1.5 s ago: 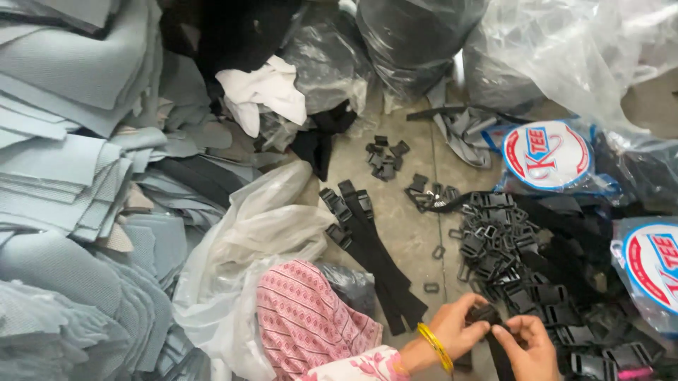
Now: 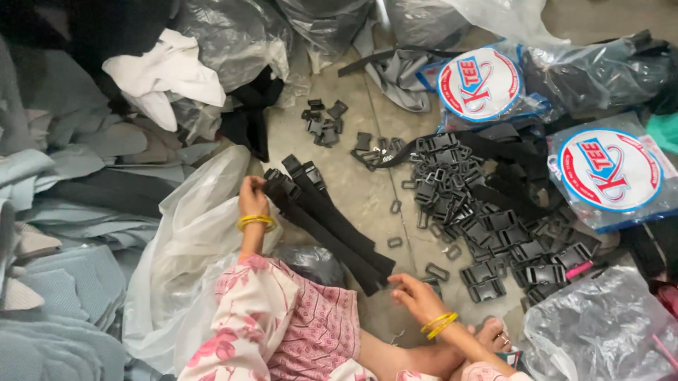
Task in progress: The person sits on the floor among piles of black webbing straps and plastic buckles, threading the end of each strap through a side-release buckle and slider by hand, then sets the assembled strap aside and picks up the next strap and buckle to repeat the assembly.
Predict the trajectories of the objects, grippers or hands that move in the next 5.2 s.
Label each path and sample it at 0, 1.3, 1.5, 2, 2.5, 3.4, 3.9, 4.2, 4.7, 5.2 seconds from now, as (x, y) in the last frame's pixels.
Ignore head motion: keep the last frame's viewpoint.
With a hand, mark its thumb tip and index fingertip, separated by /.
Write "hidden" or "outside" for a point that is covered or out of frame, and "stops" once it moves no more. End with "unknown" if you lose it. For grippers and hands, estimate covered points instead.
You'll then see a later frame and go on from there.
black webbing strap: hidden (505, 261) (478, 280) (452, 297) (444, 301) (452, 276) (460, 274) (457, 276) (461, 281) (450, 283)
black side-release buckle: hidden (431, 257) (436, 256) (448, 271) (442, 265) (442, 261) (441, 260) (443, 264) (451, 275) (445, 288)
left hand: (259, 185)/(260, 180) (442, 265)/(435, 256) (429, 244)/(434, 244) (438, 250)/(444, 249) (440, 253)/(439, 248) (450, 263)/(448, 251) (444, 252)/(444, 250) (450, 256)/(445, 250) (447, 275)/(457, 257) (442, 274)/(438, 256)
right hand: (398, 291)/(395, 277) (514, 256)/(513, 248) (481, 269)/(478, 259) (460, 276)/(455, 268) (454, 283)/(450, 270) (461, 280)/(461, 271) (471, 269)/(484, 272) (468, 272)/(477, 271) (471, 276)/(483, 276) (441, 288)/(458, 268)

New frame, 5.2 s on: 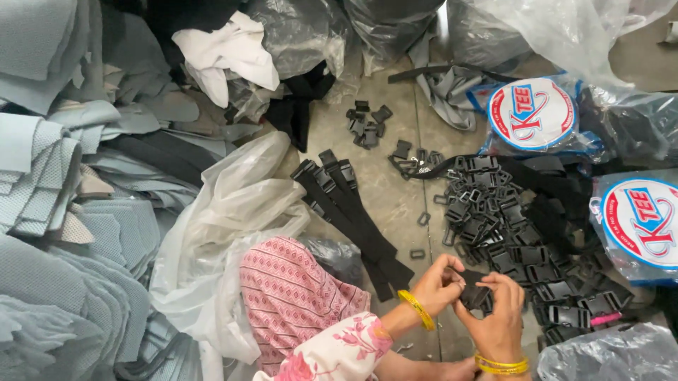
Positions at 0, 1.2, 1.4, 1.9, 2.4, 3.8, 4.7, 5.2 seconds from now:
black webbing strap: (477, 291) (367, 219) (367, 219) (367, 219) (367, 219) hidden hidden hidden
black side-release buckle: (472, 294) (312, 167) (312, 167) (312, 167) (312, 167) hidden hidden hidden
black webbing strap: hidden hidden hidden (594, 253) (605, 299) (498, 318) (493, 322) (494, 310)
black side-release buckle: hidden hidden hidden hidden (511, 320) (500, 281) (489, 278) (492, 287)
left hand: (459, 285)/(458, 268) (352, 189)/(350, 169) (423, 245)/(429, 227) (478, 302)/(485, 292) (501, 310)/(508, 296) (501, 280)/(498, 268) (492, 287)/(487, 271) (493, 301)/(497, 281)
right hand: (458, 299)/(480, 281) (502, 252)/(507, 241) (551, 224)/(565, 215) (598, 242)/(603, 241) (618, 301)/(627, 301) (519, 306)/(516, 295) (503, 312)/(504, 304) (498, 308)/(502, 299)

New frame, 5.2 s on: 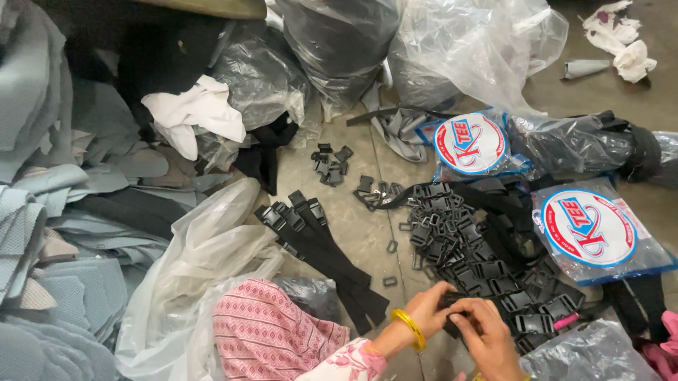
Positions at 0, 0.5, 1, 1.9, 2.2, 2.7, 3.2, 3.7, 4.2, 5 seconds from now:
black webbing strap: (453, 321) (453, 309) (447, 309) (451, 306) (454, 315) (451, 311) (455, 316) (451, 308) (442, 304) (452, 322)
black side-release buckle: (449, 300) (437, 281) (428, 287) (423, 287) (433, 294) (430, 296) (440, 301) (424, 291) (427, 285) (442, 317)
left hand: (452, 312)/(453, 293) (439, 293)/(438, 285) (442, 302)/(438, 286) (440, 299)/(436, 284) (447, 305)/(443, 288) (441, 303)/(439, 290) (448, 307)/(443, 292) (427, 296)/(428, 289) (431, 299)/(432, 288) (438, 312)/(435, 298)
right hand: (455, 318)/(457, 308) (460, 308)/(472, 305) (455, 308)/(466, 308) (462, 307)/(470, 294) (463, 308)/(473, 304) (458, 310)/(464, 302) (462, 305)/(468, 300) (465, 310)/(467, 304) (450, 305)/(462, 306) (435, 330)/(446, 304)

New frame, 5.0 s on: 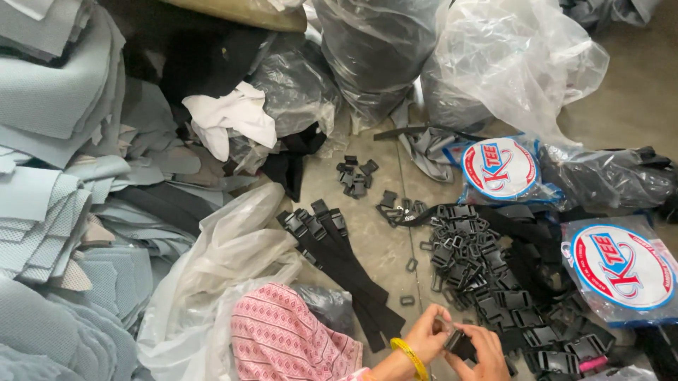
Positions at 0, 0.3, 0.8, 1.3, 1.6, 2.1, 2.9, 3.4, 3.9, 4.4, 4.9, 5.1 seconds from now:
black webbing strap: (465, 347) (460, 337) (398, 326) (328, 262) stops
black side-release buckle: (457, 341) (465, 338) (373, 287) (287, 217) (287, 217) (287, 217) (287, 217) hidden hidden hidden hidden hidden
black webbing strap: hidden hidden hidden hidden hidden (554, 326) (474, 337) (474, 344) (454, 350) (457, 337) (462, 341) (459, 360)
black side-release buckle: hidden hidden hidden hidden hidden (444, 279) (438, 293) (444, 318) (448, 323) (447, 326) (439, 316) (441, 324)
left hand: (450, 336)/(449, 321) (436, 316)/(432, 306) (358, 272)/(358, 265) (274, 223)/(267, 208) (392, 279)/(394, 261) (449, 291)/(453, 276) (435, 292)/(432, 281) (445, 316)/(445, 306) (449, 320)/(452, 311) (448, 322)/(447, 309) (447, 320)/(445, 310) (450, 330)/(449, 320)
right hand: (446, 354)/(460, 328) (453, 347)/(479, 336) (413, 356)/(409, 353) (427, 323)/(427, 313) (505, 263)/(516, 251) (569, 321)/(573, 319) (477, 331)/(477, 324) (479, 333)/(479, 326) (472, 341)/(469, 333) (467, 343)/(466, 330) (457, 343)/(456, 329) (455, 351)/(456, 342)

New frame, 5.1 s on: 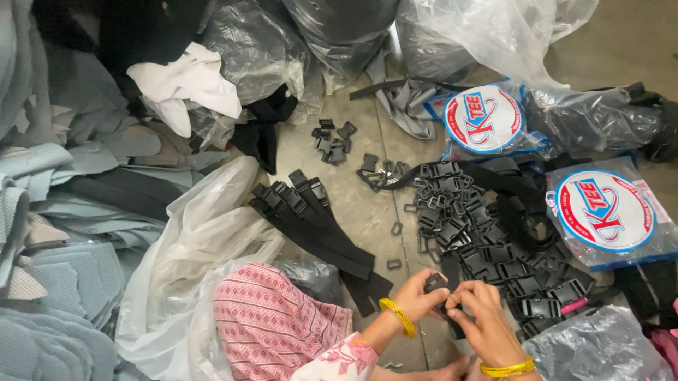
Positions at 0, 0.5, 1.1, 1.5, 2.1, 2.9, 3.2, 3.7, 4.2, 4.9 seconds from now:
black webbing strap: (456, 320) (432, 332) (434, 327) (450, 309) (458, 278) (432, 278) (419, 277) (400, 257) (351, 224) (351, 224)
black side-release buckle: (436, 285) (437, 299) (451, 296) (444, 285) (442, 273) (438, 294) (440, 293) (366, 241) (285, 200) hidden
left hand: (445, 290)/(444, 280) (442, 308)/(449, 294) (447, 317)/(460, 295) (451, 297)/(457, 278) (452, 282)/(447, 269) (442, 296)/(440, 277) (431, 292)/(428, 272) (347, 236)/(350, 228) (337, 217)/(331, 195) (430, 223)/(420, 206)
right hand: (452, 313)/(453, 305) (446, 325)/(443, 320) (448, 321)/(447, 319) (454, 314)/(452, 303) (472, 287)/(486, 290) (447, 302)/(463, 279) (436, 304)/(450, 280) (412, 313)/(421, 275) (484, 228)/(492, 219) (541, 244)/(542, 242)

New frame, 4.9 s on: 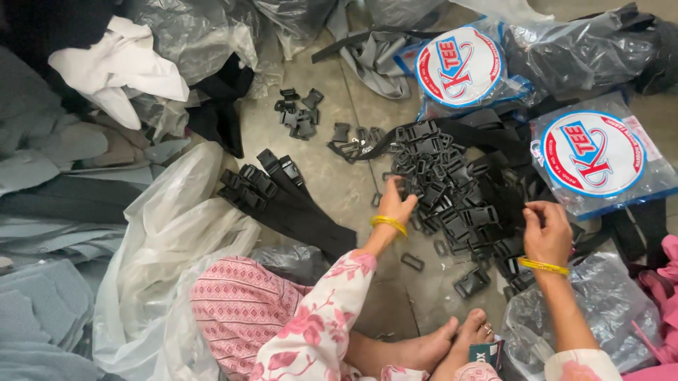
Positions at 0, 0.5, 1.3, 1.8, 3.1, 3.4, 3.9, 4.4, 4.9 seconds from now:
black webbing strap: (513, 210) (493, 221) (435, 281) (432, 285) (435, 257) (431, 253) (427, 268) (428, 257) (335, 247)
black side-release buckle: (405, 188) (407, 230) (426, 243) (420, 248) (419, 259) (417, 260) (412, 271) (441, 276) (275, 205)
left hand: (412, 195)/(401, 178) (404, 224)/(407, 212) (421, 238)/(421, 235) (418, 243)/(417, 239) (419, 259)/(416, 250) (423, 269)/(420, 253) (414, 279)/(413, 256) (393, 249)/(393, 233) (251, 195)/(251, 187)
right hand: (527, 209)/(528, 206) (503, 230)/(507, 225) (445, 256)/(443, 247) (439, 260)/(439, 249) (448, 270)/(460, 267) (436, 272)/(445, 273) (423, 289)/(431, 270) (432, 287)/(455, 268) (398, 293)/(394, 274)

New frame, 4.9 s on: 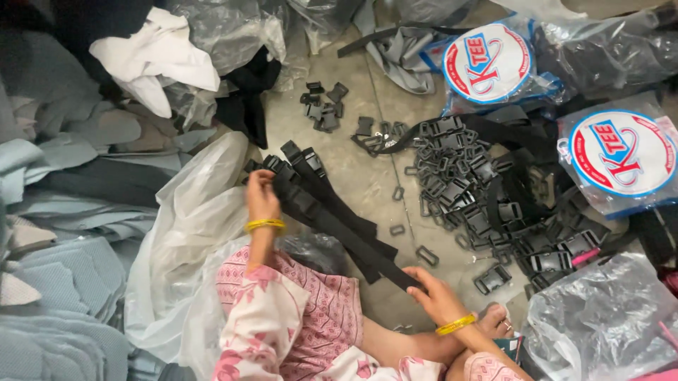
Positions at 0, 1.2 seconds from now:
black webbing strap: (350, 239) (332, 217)
black side-release buckle: (293, 195) (278, 185)
black webbing strap: (493, 203) (552, 282)
left hand: (271, 183)/(272, 175) (479, 235)/(484, 228)
right hand: (411, 289)/(407, 270) (623, 282)/(622, 284)

